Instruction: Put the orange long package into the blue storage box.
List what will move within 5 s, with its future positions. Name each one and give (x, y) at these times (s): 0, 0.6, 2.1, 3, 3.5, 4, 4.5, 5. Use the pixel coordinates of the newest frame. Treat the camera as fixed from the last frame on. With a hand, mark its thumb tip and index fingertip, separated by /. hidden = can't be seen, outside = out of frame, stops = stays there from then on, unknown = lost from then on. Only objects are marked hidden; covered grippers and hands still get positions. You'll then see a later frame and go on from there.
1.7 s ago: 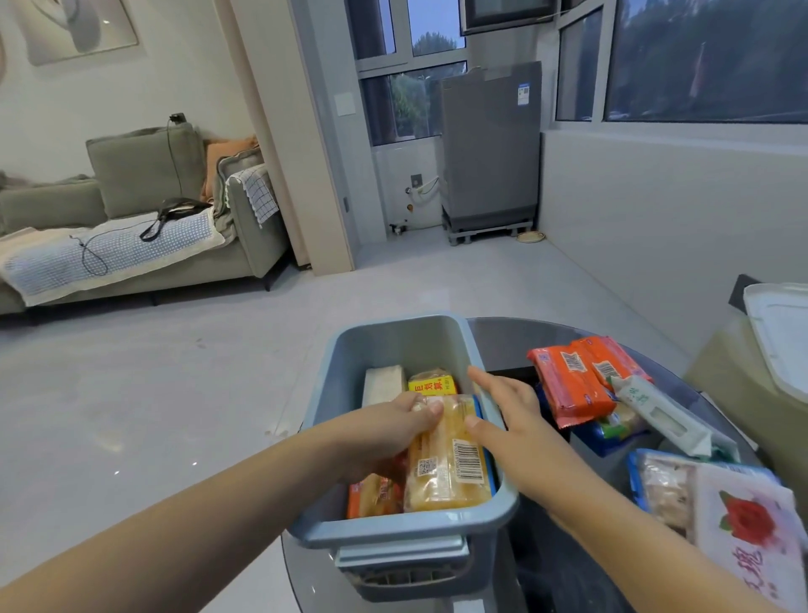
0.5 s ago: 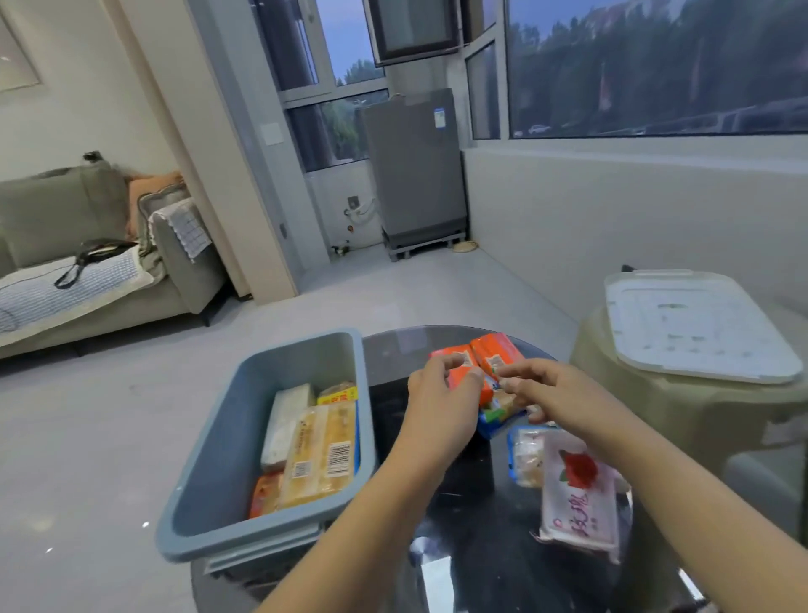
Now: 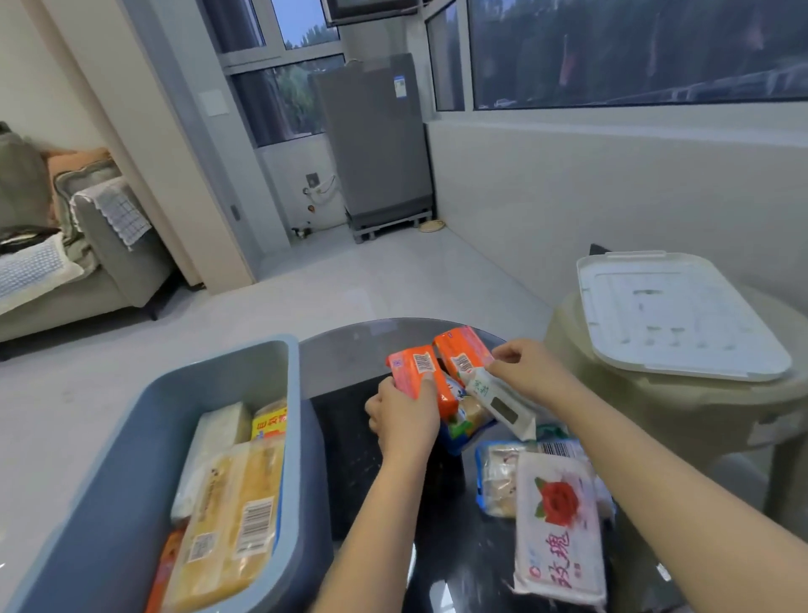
orange package: (420, 377) (419, 376) (264, 392) (270, 400) (279, 409) (243, 430) hidden hidden
orange package: (465, 353) (461, 350) (371, 333) (307, 364) (313, 367) (288, 360) (266, 390) (281, 397)
left hand: (425, 371)/(398, 376) (419, 365)/(405, 373) (257, 371)/(278, 379) (269, 413)/(258, 423) (279, 407)/(248, 424) (239, 333)/(274, 356) (237, 389)/(244, 399) (257, 402)/(268, 410)
right hand: (486, 360)/(486, 354) (449, 366)/(479, 361) (366, 329)/(372, 339) (298, 353)/(307, 363) (303, 356)/(310, 366) (280, 352)/(280, 368) (287, 383)/(281, 360) (279, 408)/(278, 372)

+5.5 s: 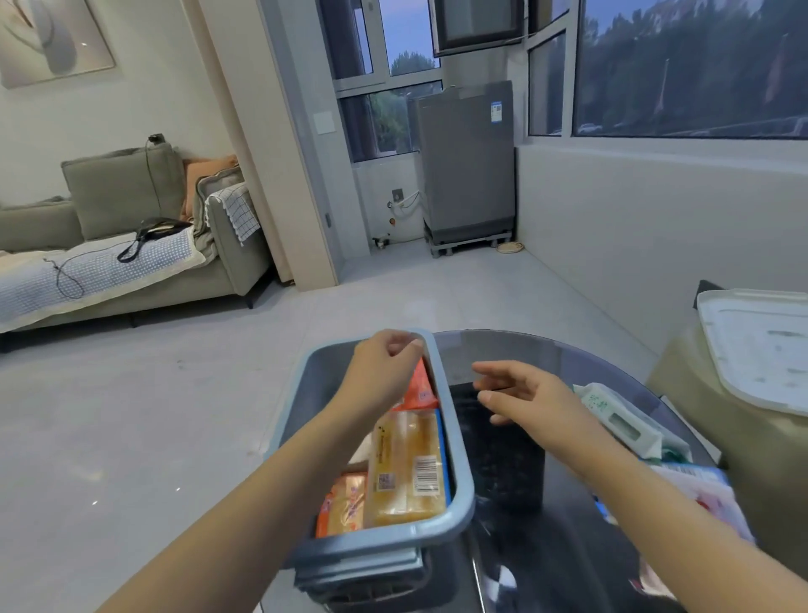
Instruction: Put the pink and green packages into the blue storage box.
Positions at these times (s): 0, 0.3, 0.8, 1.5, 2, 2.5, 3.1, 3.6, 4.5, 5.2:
pink rose package: (694, 512) (694, 512) (694, 512) (691, 531) (617, 468) (608, 452) (590, 419) (385, 399) (267, 403) (294, 397)
green and white package: (625, 425) (625, 425) (625, 425) (625, 425) (627, 422) (629, 405) (671, 369) (490, 377) (342, 401) (339, 445)
left hand: (417, 334)/(414, 327) (521, 371)/(521, 359) (653, 448)/(641, 452) (674, 493)/(646, 466) (601, 431)/(574, 421) (587, 415)/(565, 409) (561, 368)/(532, 359) (375, 359)/(357, 358) (245, 372)/(250, 377) (267, 365)/(273, 371)
right hand: (480, 392)/(472, 363) (567, 395)/(558, 381) (675, 461)/(668, 442) (678, 471)/(682, 466) (633, 412)/(650, 407) (626, 402)/(636, 410) (697, 368)/(628, 362) (491, 355)/(465, 360) (335, 392)/(355, 377) (293, 357)/(300, 371)

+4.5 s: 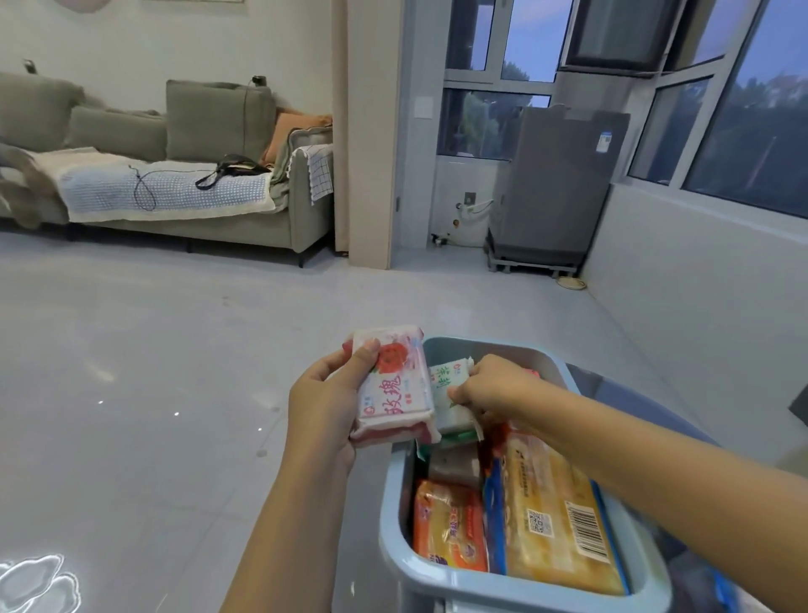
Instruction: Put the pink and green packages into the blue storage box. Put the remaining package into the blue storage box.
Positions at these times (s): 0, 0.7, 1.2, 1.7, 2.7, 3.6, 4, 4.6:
pink rose package: (391, 383) (421, 386) (458, 392) (450, 389) (460, 387) stops
green and white package: (452, 402) (452, 451) stops
blue and yellow package: (723, 491) (723, 491) (723, 491) (723, 491) (723, 491) (696, 484) (701, 505) (720, 551)
left hand: (385, 345)/(375, 349) (413, 344)/(402, 351) (427, 367)/(418, 346) (430, 361)/(422, 337) (743, 489)/(746, 472) (733, 504)/(659, 453) (768, 531)/(664, 490) (775, 570)/(677, 491)
right hand: (446, 390)/(461, 379) (454, 346)/(439, 361) (462, 380)/(469, 385) (478, 381)/(474, 370) (789, 524)/(772, 512) outside outside outside

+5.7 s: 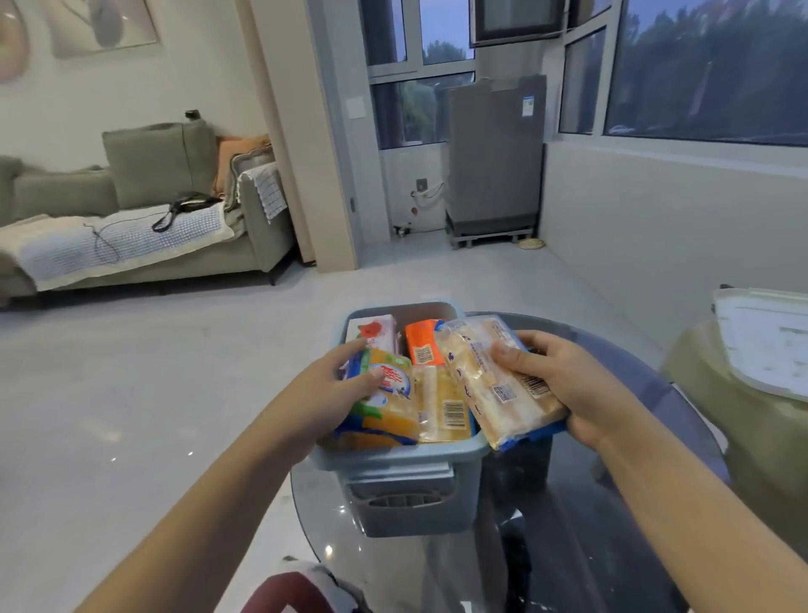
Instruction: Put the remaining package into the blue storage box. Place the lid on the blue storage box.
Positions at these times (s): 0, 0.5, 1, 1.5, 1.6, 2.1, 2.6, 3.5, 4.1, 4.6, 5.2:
blue storage box: (404, 423) (404, 423) (404, 423) (404, 423) (404, 423) (404, 423) (396, 421) (479, 391) (488, 375) (497, 367) (503, 381)
blue and yellow package: (381, 398) (382, 409) (374, 420) hidden hidden hidden hidden hidden hidden hidden hidden
clear package with blue edges: (500, 380) (469, 388) (464, 395) (378, 393) (373, 400) (372, 411) (540, 345) stops
left hand: (386, 365)/(375, 333) (392, 385)/(387, 348) (365, 394)/(383, 381) (353, 364)/(360, 366) (348, 373)/(349, 371) (349, 399)/(337, 366) (351, 393)/(339, 375) (453, 368)/(445, 375) (440, 349)/(432, 354) (475, 352)/(470, 357) (630, 379)/(648, 391)
right hand: (489, 352)/(487, 341) (452, 359)/(454, 339) (443, 358)/(452, 340) (370, 368)/(380, 352) (361, 377)/(374, 362) (358, 406)/(387, 392) (372, 391)/(379, 354) (545, 387)/(611, 350) (579, 350)/(581, 332) (584, 319)/(587, 306) (722, 366)/(721, 356)

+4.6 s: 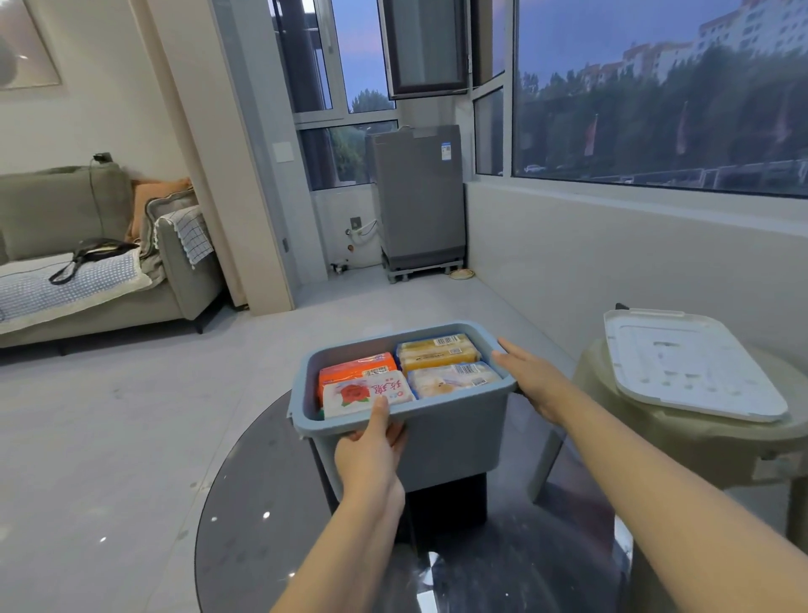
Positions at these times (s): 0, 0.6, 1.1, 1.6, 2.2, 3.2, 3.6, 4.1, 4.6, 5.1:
blue storage box: (407, 411) (409, 428) stops
white lid with handle: (688, 363) (688, 363) (693, 359) (625, 312) (424, 328) (404, 366) (402, 373) (403, 374) (403, 373) (396, 372)
left hand: (386, 397)/(381, 403) (533, 407)/(550, 416) (600, 409)/(608, 419) (587, 304)/(567, 290) (333, 305)/(296, 276) (308, 378)/(312, 386) (307, 388)/(312, 390) (311, 383)/(298, 392) (309, 384)/(313, 399) (299, 384)/(296, 392)
right hand: (490, 352)/(495, 338) (610, 385)/(609, 375) (660, 398)/(663, 401) (701, 301)/(704, 314) (551, 298)/(530, 304) (487, 351)/(473, 336) (488, 354)/(479, 332) (486, 356)/(486, 364) (489, 351)/(493, 362) (487, 351)/(486, 360)

